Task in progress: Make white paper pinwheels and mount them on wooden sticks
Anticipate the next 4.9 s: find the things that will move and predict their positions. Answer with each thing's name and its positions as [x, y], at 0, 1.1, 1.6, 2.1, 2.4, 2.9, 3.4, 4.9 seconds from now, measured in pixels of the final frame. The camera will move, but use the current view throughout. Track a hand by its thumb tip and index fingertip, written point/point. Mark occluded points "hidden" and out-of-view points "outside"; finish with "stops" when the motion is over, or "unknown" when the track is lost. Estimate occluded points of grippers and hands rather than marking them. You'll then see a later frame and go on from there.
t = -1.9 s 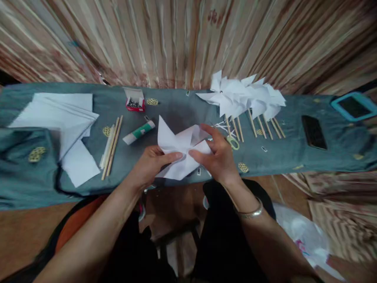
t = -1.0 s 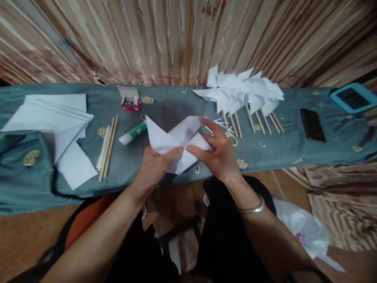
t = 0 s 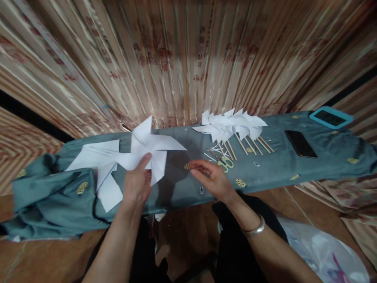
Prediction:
white paper pinwheel: hidden [95, 152] [99, 152] [102, 150] [105, 147] [137, 147] [155, 141] [187, 158]
metal thumbtack: hidden hidden hidden hidden [162, 139] [184, 170] hidden [191, 161]
right hand: [192, 171]/[189, 164] [146, 144]/[143, 143] unknown

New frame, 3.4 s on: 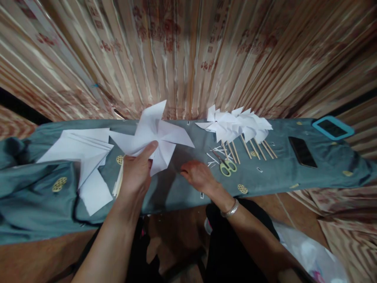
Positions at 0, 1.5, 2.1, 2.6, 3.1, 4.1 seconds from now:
white paper pinwheel: [157, 138] [193, 161] [191, 164] [190, 165] [190, 166] [197, 171]
metal thumbtack: hidden [198, 166] [196, 166] [196, 168] [197, 169] [201, 174]
left hand: [160, 142]/[152, 137] [196, 163]/[191, 160] [197, 167]/[191, 166] [194, 168]/[192, 166] [197, 172]/[194, 167] [201, 176]/[195, 167]
right hand: [182, 173]/[182, 174] [203, 167]/[201, 170] [200, 168]/[199, 169] [199, 169]/[199, 169] [199, 169]/[198, 169] [204, 177]/[202, 171]

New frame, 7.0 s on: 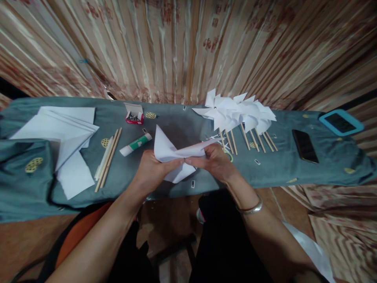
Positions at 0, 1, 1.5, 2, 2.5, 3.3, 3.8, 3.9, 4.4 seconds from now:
white paper pinwheel: [182, 158] [180, 163] [174, 162] [179, 150] [185, 150] [165, 183] [169, 181] [170, 180] [172, 174]
wooden stick: [111, 158] [111, 158] [111, 158] [111, 158] [110, 154] [137, 158] [168, 172] [170, 172] [172, 167]
metal thumbtack: [184, 160] [182, 165] [175, 164] [181, 151] [187, 151] [157, 180] [164, 179] [166, 178] hidden
left hand: [184, 162]/[179, 159] [182, 166]/[181, 159] [176, 165]/[175, 158] [133, 145]/[142, 146] [114, 149]/[115, 147] [142, 155]/[141, 154] [177, 168]/[172, 170] [178, 168]/[175, 170] [177, 164]/[174, 165]
right hand: [184, 163]/[184, 160] [181, 166]/[178, 162] [175, 166]/[173, 160] [180, 154]/[180, 148] [187, 153]/[186, 149] [175, 180]/[173, 181] [179, 180]/[176, 183] [179, 179]/[177, 182] [180, 171]/[177, 171]

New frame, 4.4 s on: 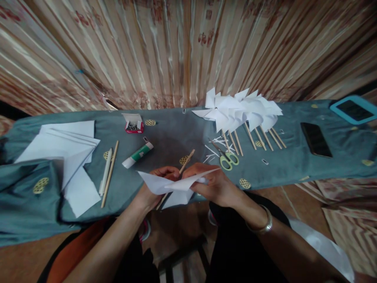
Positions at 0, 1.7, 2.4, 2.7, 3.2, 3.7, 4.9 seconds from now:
white paper pinwheel: [177, 187] [193, 183] [195, 182] [195, 181] [194, 183] [193, 185] [187, 165]
wooden stick: [176, 178] [184, 183] [183, 185] [183, 183] [183, 184] [184, 185] [172, 200]
left hand: [182, 175]/[178, 175] [185, 186]/[183, 181] [182, 189]/[181, 184] [184, 185]/[182, 185] [183, 187]/[179, 187] [184, 186]/[181, 180] [182, 189]/[181, 189]
right hand: [185, 184]/[182, 183] [198, 181]/[196, 174] [201, 181]/[196, 174] [202, 181]/[197, 175] [201, 184]/[197, 176] [199, 184]/[197, 177] [189, 167]/[188, 162]

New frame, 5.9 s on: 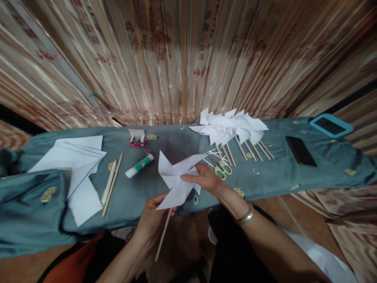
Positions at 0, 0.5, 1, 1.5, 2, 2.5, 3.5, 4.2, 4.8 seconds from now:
white paper pinwheel: [180, 178] [171, 192] [172, 196] [174, 194] [174, 194] [173, 193] [208, 267] [201, 222] [173, 136]
wooden stick: [168, 219] [167, 244] [173, 243] [176, 240] [178, 239] [178, 237] [198, 241] [188, 225] [179, 171]
metal thumbtack: [181, 178] [173, 191] hidden hidden hidden hidden hidden hidden [173, 136]
left hand: [178, 203]/[177, 200] [176, 219]/[174, 213] [178, 222]/[177, 216] [177, 218]/[177, 214] [178, 218]/[176, 215] [178, 218]/[177, 213] [190, 252]/[191, 243] [203, 238]/[194, 227] [182, 160]/[178, 155]
right hand: [181, 178]/[180, 174] [174, 193]/[172, 188] [175, 196]/[178, 192] [176, 195]/[180, 188] [176, 195]/[177, 189] [175, 195]/[176, 189] [219, 255]/[211, 252] [214, 218]/[209, 207] [202, 155]/[197, 154]

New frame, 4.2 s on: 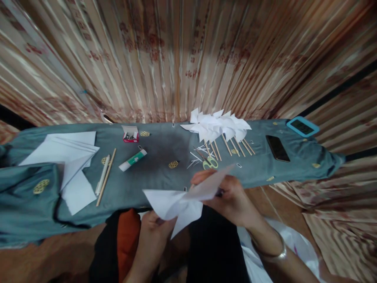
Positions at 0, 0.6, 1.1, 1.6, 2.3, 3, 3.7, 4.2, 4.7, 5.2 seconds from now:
white paper pinwheel: [186, 201] [164, 131] [170, 135] [179, 128] [189, 133] [195, 138] [197, 140] [193, 138] [191, 136] [190, 135]
wooden stick: [176, 206] [169, 162] [171, 165] [177, 159] [182, 161] [180, 164] [183, 164] [181, 162] stops
metal thumbtack: hidden [164, 131] [170, 135] [179, 128] [189, 133] [195, 138] [197, 140] [193, 138] [191, 136] [190, 135]
left hand: [187, 215]/[180, 208] [171, 152]/[168, 149] [173, 151]/[173, 152] [181, 155]/[179, 154] [187, 162]/[183, 160] [184, 164]/[182, 163] [188, 165]/[184, 166] [184, 162]/[182, 160] [184, 162]/[182, 160] [184, 162]/[181, 165]
right hand: [196, 196]/[192, 188] [190, 148]/[186, 148] [169, 171]/[168, 173] [174, 163]/[173, 165] [209, 138]/[210, 134] [210, 141]/[208, 141] [199, 146]/[199, 147] [204, 144]/[201, 144] [204, 144]/[202, 148] [198, 147]/[196, 153]

